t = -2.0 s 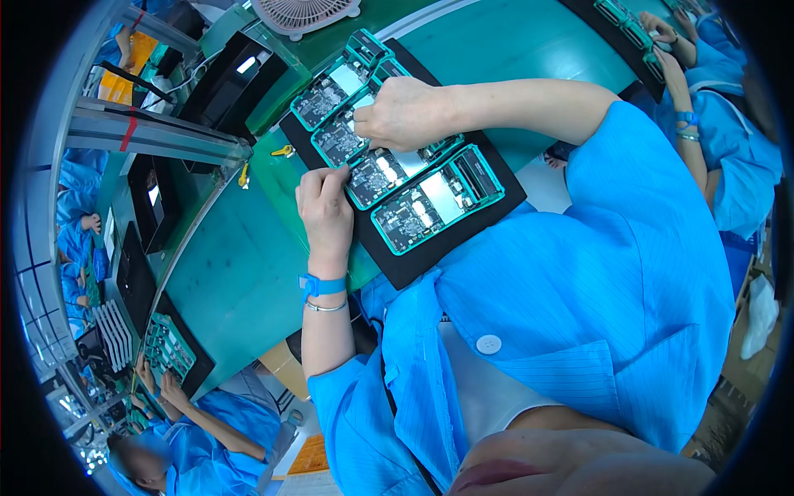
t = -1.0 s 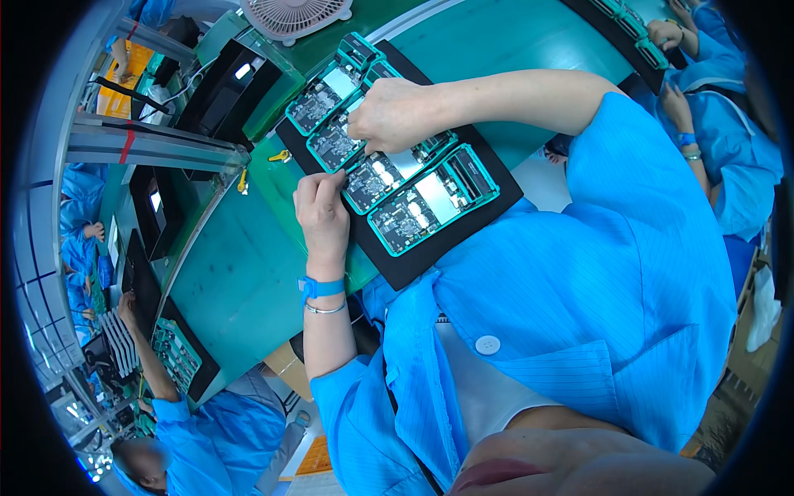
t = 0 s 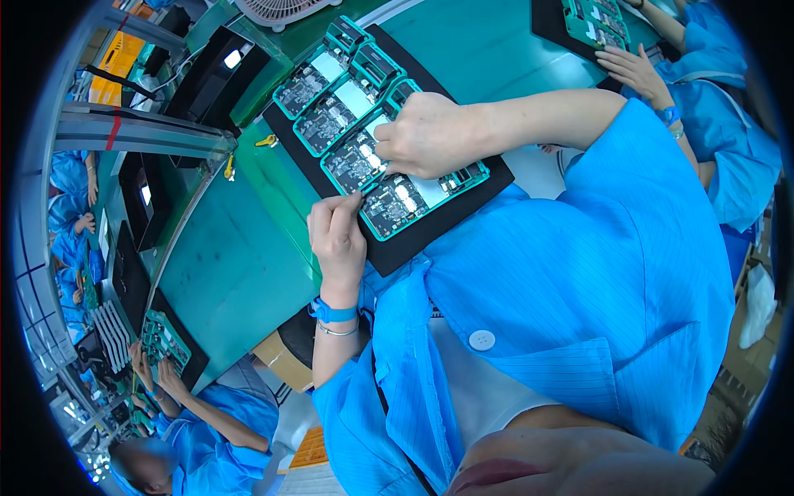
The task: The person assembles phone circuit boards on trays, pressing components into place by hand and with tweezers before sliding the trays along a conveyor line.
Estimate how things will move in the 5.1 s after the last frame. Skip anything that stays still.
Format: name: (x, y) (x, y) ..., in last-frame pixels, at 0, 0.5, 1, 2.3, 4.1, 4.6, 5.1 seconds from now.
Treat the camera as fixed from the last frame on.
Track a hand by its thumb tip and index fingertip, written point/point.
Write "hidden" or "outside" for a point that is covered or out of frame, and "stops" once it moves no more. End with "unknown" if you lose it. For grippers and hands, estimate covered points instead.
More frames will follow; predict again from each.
black tray of four teal phone assemblies: (378, 146) (378, 146) (378, 146) (378, 146) (497, 20) outside outside
metal tweezers: (375, 181) (377, 183) (376, 184) (377, 185) hidden outside (349, 37)
left hand: (352, 209)/(359, 197) (356, 215)/(363, 201) (358, 216)/(365, 202) (360, 215)/(367, 201) (334, 220)/(327, 201) (334, 215)/(326, 194) (324, 220)/(316, 201)
right hand: (393, 170)/(400, 152) (395, 175)/(401, 158) (395, 170)/(397, 158) (396, 173)/(397, 161) outside outside (258, 191)/(267, 190)

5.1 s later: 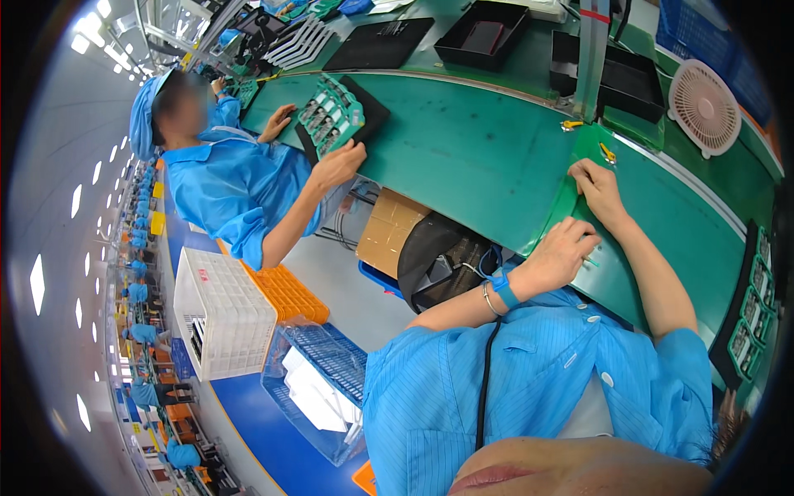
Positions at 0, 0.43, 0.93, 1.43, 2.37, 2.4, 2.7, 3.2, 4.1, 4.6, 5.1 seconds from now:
black tray of four teal phone assemblies: (339, 120) (339, 120) (471, 172) (467, 170) (603, 235) stops
metal tweezers: (706, 194) (657, 179) (573, 164) (554, 157) (680, 229) (684, 235) (687, 230) (680, 155) (631, 124) (608, 129) (606, 131)
left hand: (580, 253)/(597, 239) (590, 255)/(602, 243) (442, 209)/(446, 187) (395, 187)/(385, 191) (514, 249)/(508, 231) (517, 248)/(510, 230) (521, 198)/(521, 182) (582, 122)/(586, 112) (580, 118)/(585, 114) (585, 126)/(589, 125) (581, 127)/(586, 128)
right hand: (574, 171)/(575, 178) (593, 169)/(590, 177) (562, 177)/(551, 189) (542, 162)/(539, 182) (653, 222)/(657, 223) (657, 228)/(660, 230) (674, 229)/(677, 223) (670, 161)/(661, 166) (651, 138)/(656, 139) (618, 135)/(633, 134) (616, 139)/(632, 137)

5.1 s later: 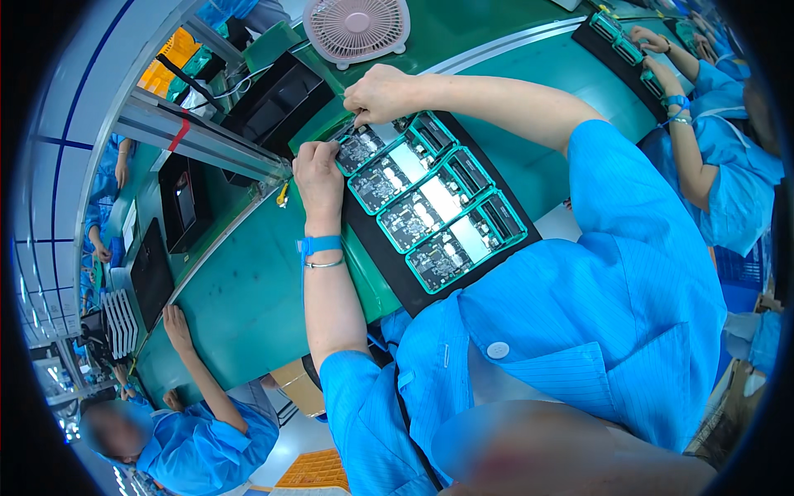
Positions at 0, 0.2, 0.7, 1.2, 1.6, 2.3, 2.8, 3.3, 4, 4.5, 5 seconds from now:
metal tweezers: (349, 130) (349, 130) (349, 129) (350, 130) (363, 159) (364, 166) (365, 166) (365, 167) (366, 166) (367, 168) (391, 193)
left hand: (332, 151)/(335, 147) (332, 151)/(335, 147) (333, 150)/(337, 146) (336, 156)/(338, 153) (345, 176)/(347, 172) (347, 183)/(351, 179) (347, 184)/(352, 179) (349, 183)/(353, 179) (350, 183)/(355, 179) (352, 183)/(355, 183) (369, 213)/(372, 208)
right hand: (360, 126)/(368, 110) (360, 126)/(366, 110) (361, 126)/(365, 111) (360, 128)/(363, 113) (378, 152)/(385, 134) (379, 159)/(387, 140) (379, 157)/(382, 141) (380, 157)/(383, 142) (380, 158)/(387, 142) (380, 159)/(384, 143) (407, 188)/(414, 169)

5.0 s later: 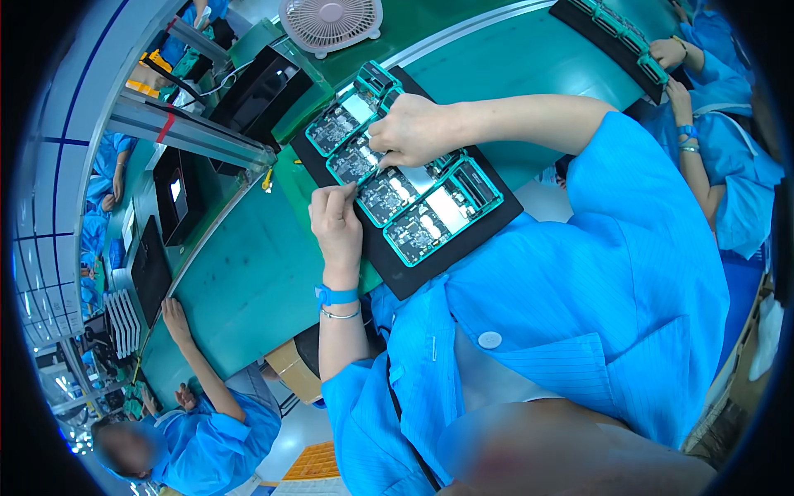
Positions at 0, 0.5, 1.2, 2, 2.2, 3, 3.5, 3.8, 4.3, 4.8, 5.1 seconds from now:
metal tweezers: (371, 172) (373, 178) (373, 180) (375, 180) (374, 180) (374, 179) (395, 189) (404, 214) stops
left hand: (351, 194)/(353, 188) (358, 201)/(363, 196) (360, 205)/(365, 198) (359, 206)/(365, 195) (359, 207)/(365, 195) (358, 203)/(364, 196) (371, 221)/(377, 215) (385, 236)/(391, 227) (386, 243)/(394, 230) stops
right hand: (387, 166)/(393, 147) (389, 171)/(394, 153) (390, 170)/(391, 153) (391, 171)/(392, 155) (391, 172)/(391, 156) (389, 172)/(390, 156) (404, 184)/(409, 166) (422, 205)/(428, 187) stops

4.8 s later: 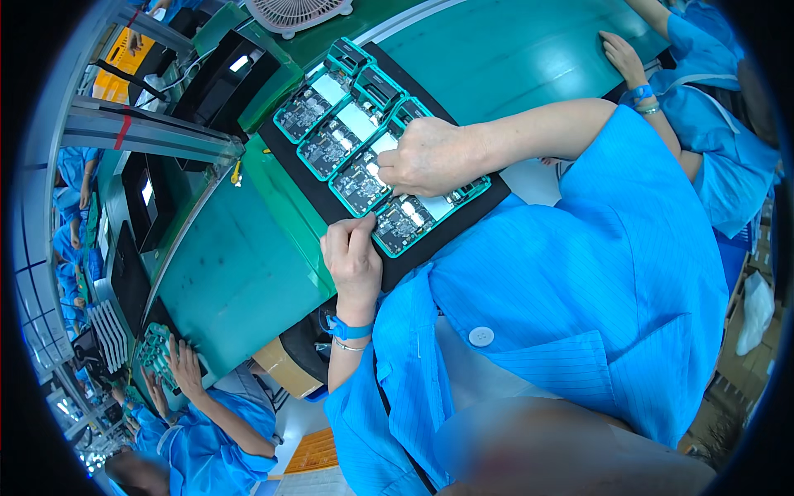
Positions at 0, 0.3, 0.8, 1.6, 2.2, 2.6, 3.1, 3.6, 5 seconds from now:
black tray of four teal phone assemblies: (380, 162) (380, 162) (380, 162) (380, 162) (380, 162) (380, 162) (374, 161) (381, 148) (186, 297)
metal tweezers: (383, 201) (382, 202) (382, 203) (384, 201) (383, 201) (386, 197) (405, 81) (415, 53) (223, 243)
small teal plastic pry tool: hidden hidden hidden hidden hidden (383, 217) (336, 234) (310, 249) (275, 254)
left hand: (366, 233)/(372, 219) (366, 233)/(372, 219) (367, 234)/(373, 218) (367, 233)/(375, 218) (368, 233)/(375, 220) (366, 233)/(374, 222) (330, 245)/(319, 226) (310, 253)/(305, 231) (275, 257)/(267, 248)
right hand: (400, 192)/(404, 173) (404, 187)/(406, 174) (402, 188)/(406, 175) (402, 191)/(402, 175) (403, 192)/(398, 179) (404, 184)/(402, 167) (406, 105)/(406, 90) (422, 80)/(442, 74) (223, 244)/(238, 243)

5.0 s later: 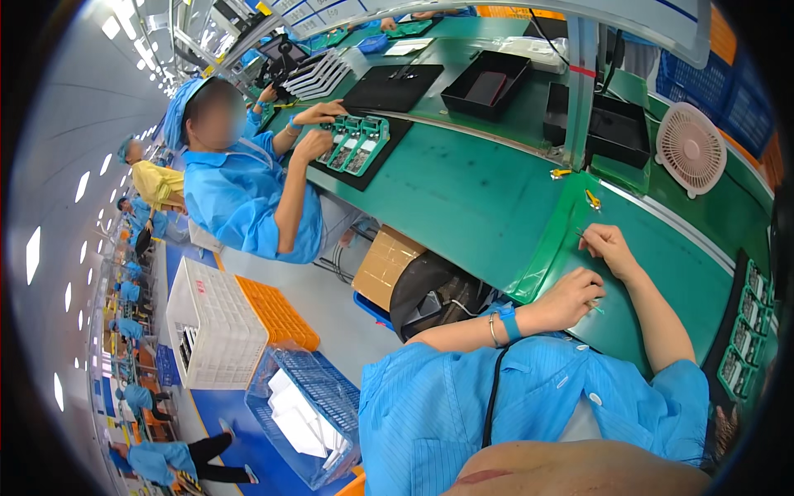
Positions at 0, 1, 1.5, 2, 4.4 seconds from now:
metal tweezers: (581, 232) (579, 237) (566, 241) (561, 242) (568, 247)
right hand: (584, 234)/(585, 251) (583, 238)/(591, 253) (572, 243)/(577, 254) (568, 247)/(576, 256) (575, 247)/(582, 257)

